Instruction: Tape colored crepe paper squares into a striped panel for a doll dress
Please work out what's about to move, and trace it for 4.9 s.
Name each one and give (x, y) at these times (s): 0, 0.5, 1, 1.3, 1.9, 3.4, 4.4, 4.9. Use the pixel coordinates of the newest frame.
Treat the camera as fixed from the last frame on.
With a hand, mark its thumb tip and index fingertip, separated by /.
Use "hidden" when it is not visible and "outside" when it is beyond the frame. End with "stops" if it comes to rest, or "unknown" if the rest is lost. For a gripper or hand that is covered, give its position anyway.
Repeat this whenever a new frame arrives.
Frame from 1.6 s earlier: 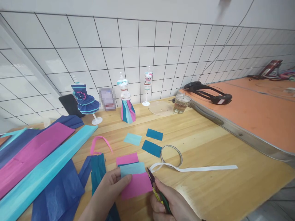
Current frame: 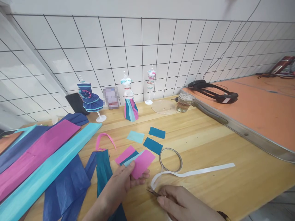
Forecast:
striped crepe paper panel: (135, 161) (144, 159) (160, 147) (161, 142) (135, 160) stops
black and yellow thread snips: (158, 195) (167, 200) (181, 203) (201, 166) (203, 135) (208, 139) stops
double-sided tape roll with trailing white strip: (171, 160) (171, 160) (171, 160) (171, 160) (171, 160) (171, 160) (170, 147) (165, 150)
left hand: (137, 161)/(145, 167) (147, 158)/(154, 165) (167, 145)/(168, 158) (165, 137)/(169, 149) (137, 164)/(136, 154) (133, 180)/(133, 161) (137, 173)/(139, 168) (144, 177)/(146, 173)
right hand: (157, 197)/(164, 210) (165, 204)/(173, 211) (180, 212)/(186, 219) (205, 171)/(198, 171) (204, 138)/(203, 133) (127, 140)/(127, 135) (173, 154)/(171, 158) (175, 165)/(167, 163)

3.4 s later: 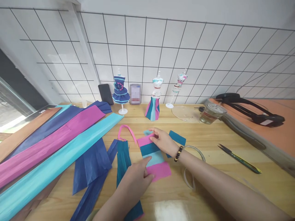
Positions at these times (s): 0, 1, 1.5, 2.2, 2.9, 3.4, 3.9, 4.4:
double-sided tape roll with trailing white strip: (194, 157) (191, 154) (190, 156) (188, 155) (201, 158) (190, 158) (229, 181) (267, 220)
left hand: (152, 176)/(151, 157) (158, 170)/(158, 166) (167, 175)/(164, 173) (178, 206)/(174, 203) (178, 212)/(174, 199) (185, 209)/(184, 205) (161, 175)/(162, 185) (162, 189)/(169, 181)
right hand: (149, 136)/(148, 131) (197, 163)/(193, 166) (203, 174)/(194, 170) (188, 163)/(190, 169) (205, 176)/(202, 166) (191, 179)/(187, 173) (207, 186)/(205, 183) (220, 215)/(214, 209)

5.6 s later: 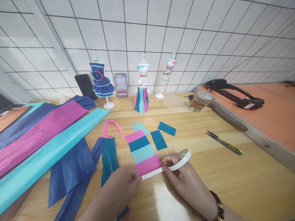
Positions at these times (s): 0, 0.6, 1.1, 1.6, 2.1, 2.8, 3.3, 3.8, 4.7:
double-sided tape roll with trailing white strip: (179, 160) (179, 160) (178, 159) (177, 160) (177, 160) (178, 160) (180, 160) (179, 160) (183, 176)
right hand: (166, 166)/(165, 168) (164, 164)/(164, 163) (164, 163)/(164, 162) (164, 163)/(164, 162) (164, 163)/(165, 165) (165, 163)/(164, 167) (165, 163)/(164, 169) (167, 164)/(165, 162) unknown

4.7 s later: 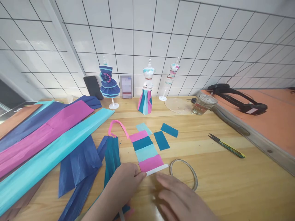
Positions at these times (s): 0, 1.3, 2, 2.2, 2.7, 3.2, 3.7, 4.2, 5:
left hand: (144, 172)/(135, 181) (144, 200)/(134, 212) (148, 180)/(148, 188) (150, 176)/(146, 187) (146, 178)/(142, 185) (145, 179)/(141, 185) (145, 179)/(140, 185) (143, 178)/(134, 190) (141, 162)/(143, 157)

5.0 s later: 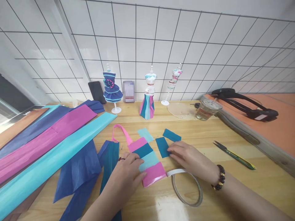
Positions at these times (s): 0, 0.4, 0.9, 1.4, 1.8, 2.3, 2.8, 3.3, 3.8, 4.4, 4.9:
dark teal crepe paper rectangle: (163, 147) (162, 147) (163, 147) (163, 146) (163, 146) (163, 150) (153, 173) (160, 194) (159, 191) stops
left hand: (142, 170)/(145, 164) (140, 170)/(142, 164) (140, 171)/(142, 166) (140, 169)/(143, 165) (139, 168)/(142, 163) (151, 166)/(151, 161) (157, 177)/(160, 183) (155, 200)/(150, 215) (152, 192)/(145, 212) (149, 190)/(144, 206) (149, 190)/(143, 199)
right hand: (173, 154)/(168, 154) (169, 155)/(169, 160) (169, 155)/(170, 161) (170, 156)/(168, 159) (170, 154)/(169, 160) (169, 161)/(166, 166) (167, 175)/(165, 174) (175, 185)/(174, 190) (169, 184)/(169, 191) (176, 188)/(171, 194) (184, 190)/(170, 191)

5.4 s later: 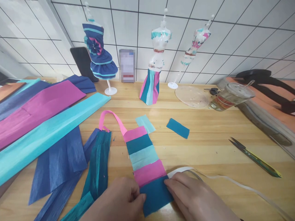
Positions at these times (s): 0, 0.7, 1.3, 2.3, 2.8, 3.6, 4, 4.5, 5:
dark teal crepe paper rectangle: (156, 195) (156, 192) (156, 193) (155, 200) (162, 208) stops
left hand: (145, 196)/(133, 212) (144, 197)/(135, 209) (141, 199)/(133, 209) (138, 182)/(130, 189) (138, 182)/(131, 190) (144, 178)/(140, 181) (153, 196)/(150, 192) stops
right hand: (178, 190)/(167, 193) (176, 190)/(167, 194) (174, 187)/(163, 187) (167, 191)/(159, 190) (166, 193)/(163, 183) (176, 176)/(170, 173) (187, 172)/(178, 178) (175, 189)/(165, 189) (172, 185)/(166, 183)

